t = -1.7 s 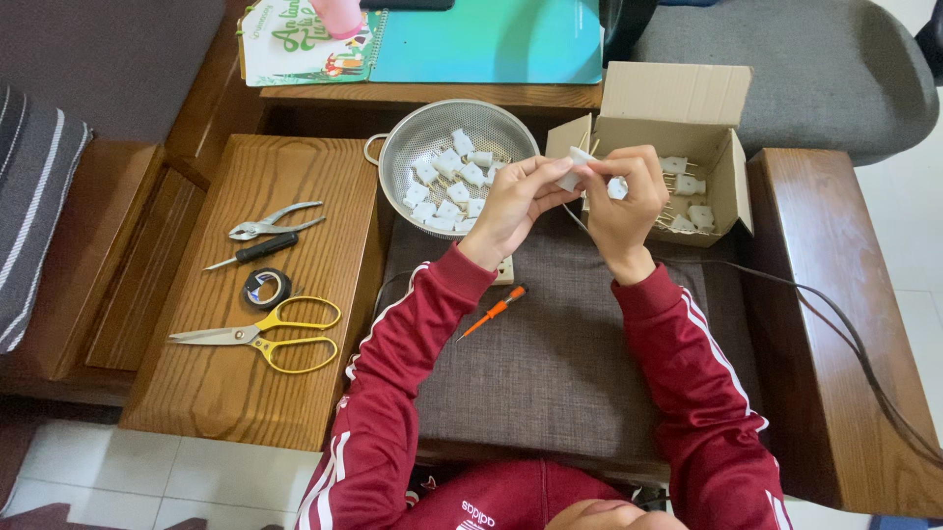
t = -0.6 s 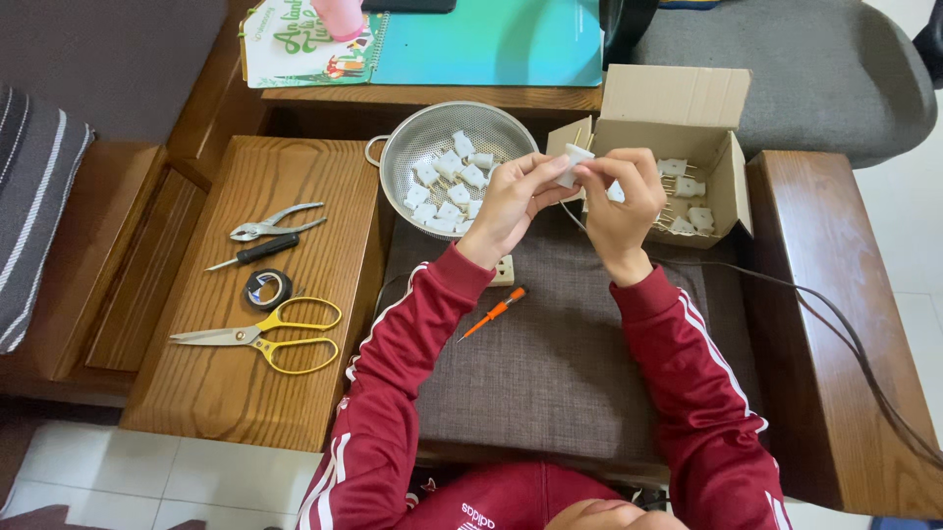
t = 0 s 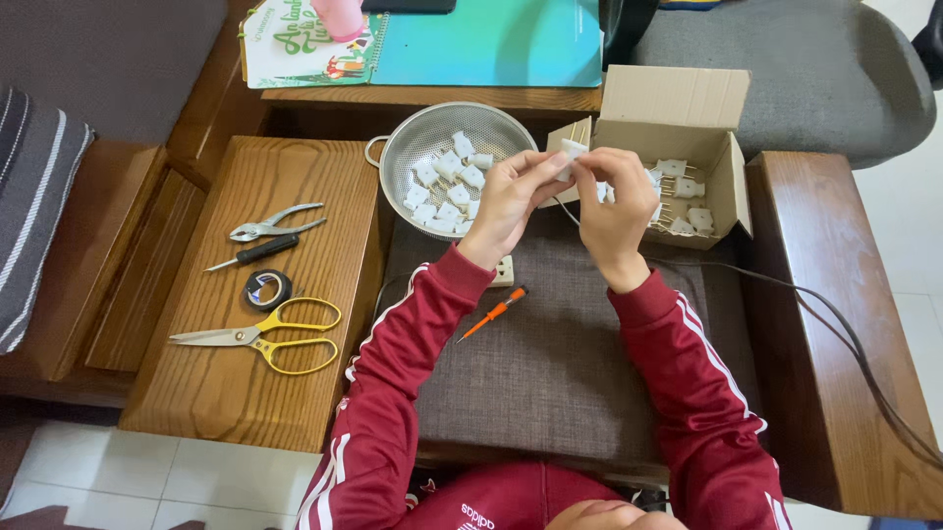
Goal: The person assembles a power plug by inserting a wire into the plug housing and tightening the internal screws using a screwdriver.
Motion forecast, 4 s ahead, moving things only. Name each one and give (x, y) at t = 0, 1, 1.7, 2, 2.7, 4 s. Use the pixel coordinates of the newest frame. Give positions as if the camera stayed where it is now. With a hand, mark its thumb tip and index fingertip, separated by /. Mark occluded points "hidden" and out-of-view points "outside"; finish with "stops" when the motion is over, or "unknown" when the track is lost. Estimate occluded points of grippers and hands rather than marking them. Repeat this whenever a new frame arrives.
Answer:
white two-pin power plug: (569, 158) (559, 149) (516, 123) (516, 123) (520, 124) (525, 128)
orange screwdriver: (494, 312) (494, 312) (494, 312) (487, 318) (486, 334) (595, 151)
left hand: (566, 156)/(568, 157) (552, 147)/(558, 150) (502, 120)/(510, 125) (502, 117)/(510, 123) (506, 121)/(516, 123) (511, 124)/(518, 129)
right hand: (576, 157)/(582, 156) (562, 167)/(564, 150) (506, 289)/(506, 285) (515, 339)/(501, 324) (490, 334)/(493, 324) (605, 154)/(600, 145)

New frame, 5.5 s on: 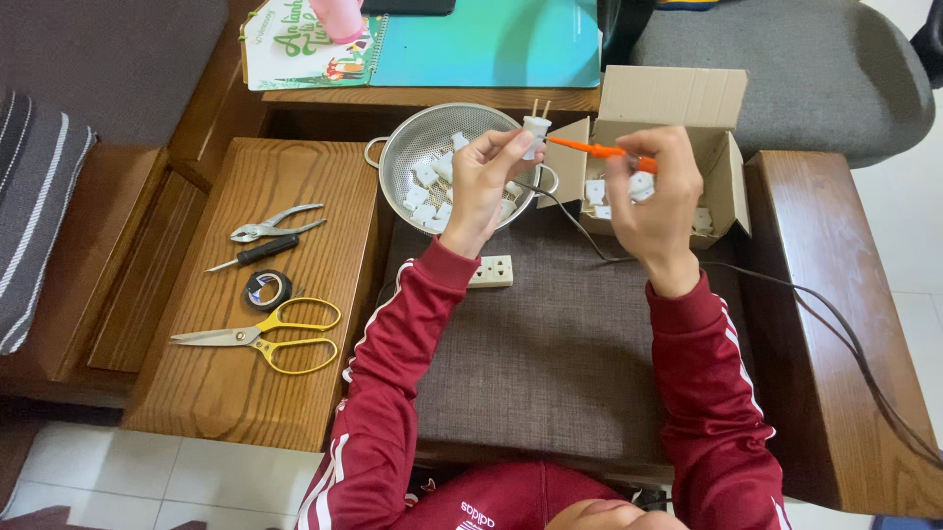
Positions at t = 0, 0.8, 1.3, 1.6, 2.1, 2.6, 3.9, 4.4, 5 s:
white two-pin power plug: (535, 135) (525, 124) (526, 126) (532, 131) (526, 127) (546, 134) (539, 132) (546, 133) (520, 117)
orange screwdriver: (601, 152) (596, 146) (594, 151) (597, 160) (592, 159) (607, 161) (600, 164) (603, 162) (580, 217)
left hand: (528, 134)/(531, 132) (523, 132)/(518, 121) (523, 130)/(520, 124) (530, 133)/(525, 127) (524, 130)/(521, 124) (543, 148)/(533, 131) (542, 144)/(531, 129) (548, 153)/(538, 134) (517, 126)/(512, 114)
right hand: (613, 149)/(616, 138) (612, 153)/(620, 145) (633, 144)/(618, 186) (604, 149)/(613, 158) (585, 163)/(590, 150) (616, 159)/(611, 162) (598, 164)/(597, 162) (609, 160)/(602, 164) (587, 218)/(582, 213)

